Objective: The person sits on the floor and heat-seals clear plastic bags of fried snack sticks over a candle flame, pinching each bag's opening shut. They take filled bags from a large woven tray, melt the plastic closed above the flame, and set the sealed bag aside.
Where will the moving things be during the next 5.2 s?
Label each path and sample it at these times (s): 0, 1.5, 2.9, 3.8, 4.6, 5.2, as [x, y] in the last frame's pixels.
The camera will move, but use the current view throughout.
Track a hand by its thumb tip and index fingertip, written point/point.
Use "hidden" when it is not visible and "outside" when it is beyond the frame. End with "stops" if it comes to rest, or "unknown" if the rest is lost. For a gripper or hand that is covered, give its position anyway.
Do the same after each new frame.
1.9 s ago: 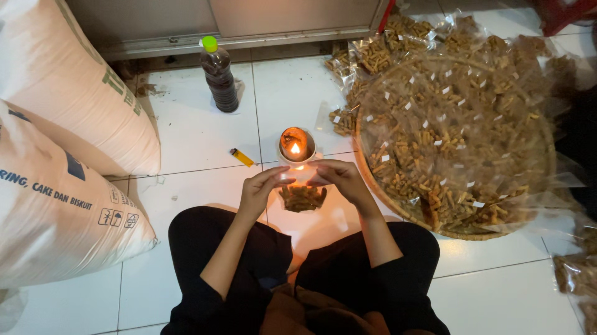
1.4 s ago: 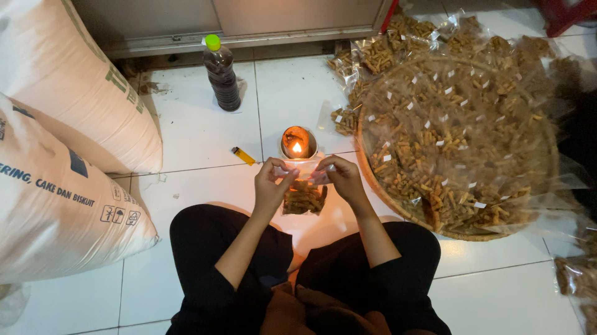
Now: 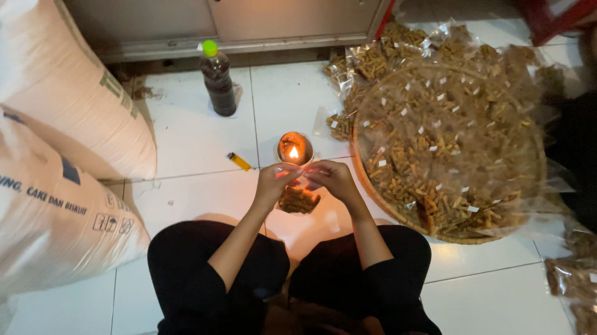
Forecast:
clear plastic bag of fried snack sticks: [298, 195] [298, 188] [296, 190] [294, 190] [290, 190] [288, 190]
left hand: [298, 173]/[299, 171] [296, 168]/[296, 167] [291, 168]/[293, 168] [286, 168]/[289, 170] [279, 170]/[285, 171] [275, 172]/[280, 172]

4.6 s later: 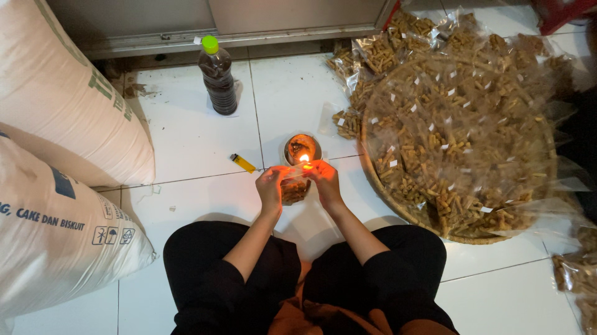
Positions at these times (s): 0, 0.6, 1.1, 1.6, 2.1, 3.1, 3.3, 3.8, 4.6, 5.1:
clear plastic bag of fried snack sticks: [295, 187] [292, 187] [291, 186] [291, 187] [302, 186] [312, 182] stops
left hand: [282, 166]/[288, 167] [277, 168]/[283, 169] [275, 169]/[281, 169] [275, 168]/[280, 169] [304, 179]/[303, 175] [299, 171]/[300, 171] stops
right hand: [305, 164]/[302, 163] [306, 164]/[301, 164] [306, 164]/[300, 163] [306, 165]/[301, 165] [309, 180]/[312, 175] [324, 166]/[323, 171] [325, 167]/[323, 171] [329, 168]/[327, 171] [334, 169]/[330, 170] [336, 169]/[331, 170]

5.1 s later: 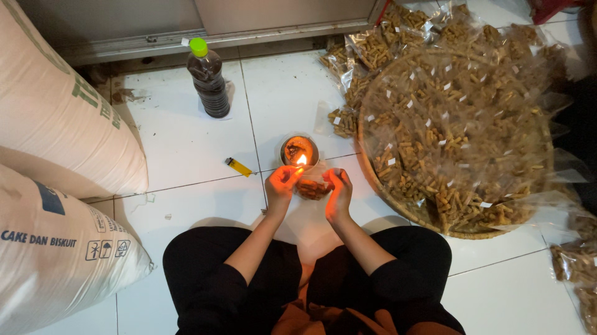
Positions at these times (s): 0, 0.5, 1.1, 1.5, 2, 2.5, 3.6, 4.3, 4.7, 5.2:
clear plastic bag of fried snack sticks: [312, 185] [312, 186] [312, 187] [314, 186] [314, 186] [312, 189] [310, 187] [310, 187] [313, 189] [325, 194]
left hand: [299, 171]/[298, 171] [300, 171]/[299, 170] [299, 171]/[299, 170] [301, 171]/[300, 170] [300, 170]/[301, 170] [303, 177]/[304, 176] [300, 172]/[301, 172] [302, 174]/[303, 174] [305, 180]/[304, 179] [304, 182]/[303, 182]
right hand: [334, 170]/[329, 171] [337, 170]/[332, 173] [339, 170]/[334, 172] [341, 171]/[335, 172] [342, 171]/[336, 173] [323, 172]/[332, 159] [316, 174]/[321, 172] [316, 175]/[319, 171] [324, 178]/[327, 176] [349, 187]/[349, 186]

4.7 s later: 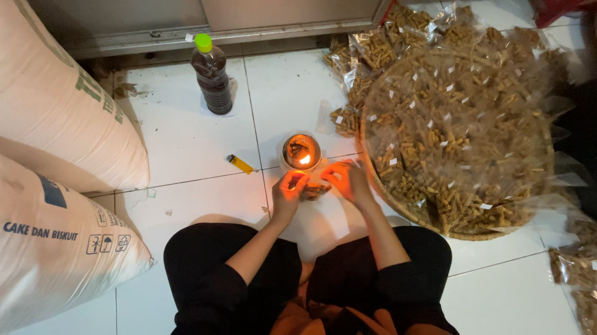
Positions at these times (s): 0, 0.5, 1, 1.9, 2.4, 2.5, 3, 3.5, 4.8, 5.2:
clear plastic bag of fried snack sticks: [313, 187] [326, 192] [347, 195] [342, 196] [348, 195] [353, 193] [456, 32] hidden hidden hidden
clear plastic bag of fried snack sticks: hidden hidden hidden hidden hidden hidden hidden [387, 155] [317, 192] [318, 186]
left hand: [306, 178]/[305, 177] [304, 180]/[303, 180] [315, 190]/[313, 188] [323, 206]/[316, 205] [330, 218]/[312, 210] [329, 219]/[312, 211] [329, 218]/[314, 213] [324, 205]/[312, 205] [315, 211]/[312, 188] [315, 202]/[308, 179]
right hand: [324, 176]/[327, 174] [350, 185]/[350, 184] [362, 187]/[364, 188] [353, 187]/[356, 190] [353, 204]/[355, 197] [366, 190]/[365, 185] [432, 69]/[438, 53] [382, 139]/[382, 137] [332, 212]/[325, 179] [322, 203]/[321, 183]

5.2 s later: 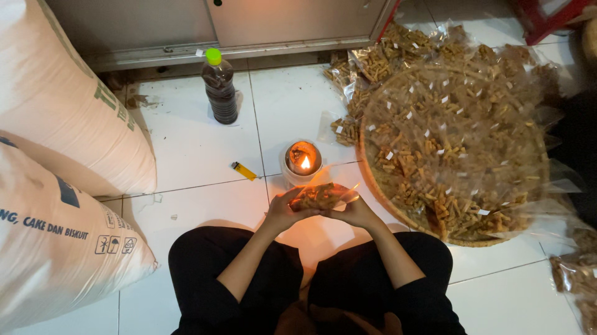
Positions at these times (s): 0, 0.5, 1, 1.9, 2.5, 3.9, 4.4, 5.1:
clear plastic bag of fried snack sticks: [319, 196] [315, 197] [312, 201] [310, 205] [315, 201] [308, 193] [310, 192] [309, 186]
left hand: [316, 212]/[309, 189] [322, 217]/[312, 187] [314, 205]/[311, 192] [304, 191]/[310, 194] [297, 183]/[305, 183] [303, 183]/[300, 182] [308, 181]/[308, 180] [304, 177]/[304, 175]
right hand: [323, 213]/[322, 194] [326, 207]/[324, 185] [322, 206]/[320, 195] [327, 191]/[322, 194] [333, 181]/[325, 181] [325, 183]/[322, 182] [314, 181]/[313, 180] [314, 177]/[317, 175]

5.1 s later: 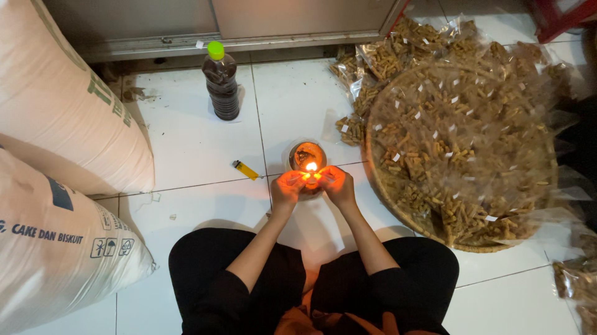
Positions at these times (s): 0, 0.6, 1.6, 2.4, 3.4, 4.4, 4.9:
clear plastic bag of fried snack sticks: [312, 185] [312, 185] [309, 187] [305, 189] [299, 190] [297, 191] [305, 191]
left hand: [306, 176]/[306, 174] [304, 176]/[304, 175] [300, 179]/[300, 178] [295, 181]/[294, 179] [286, 182]/[287, 182] [281, 183]/[283, 183] [299, 186]/[298, 185]
right hand: [317, 176]/[319, 174] [315, 174]/[317, 173] [315, 175]/[317, 176] [313, 174]/[313, 175] [311, 173]/[307, 175] [312, 175]/[306, 177] [325, 192]/[330, 172]

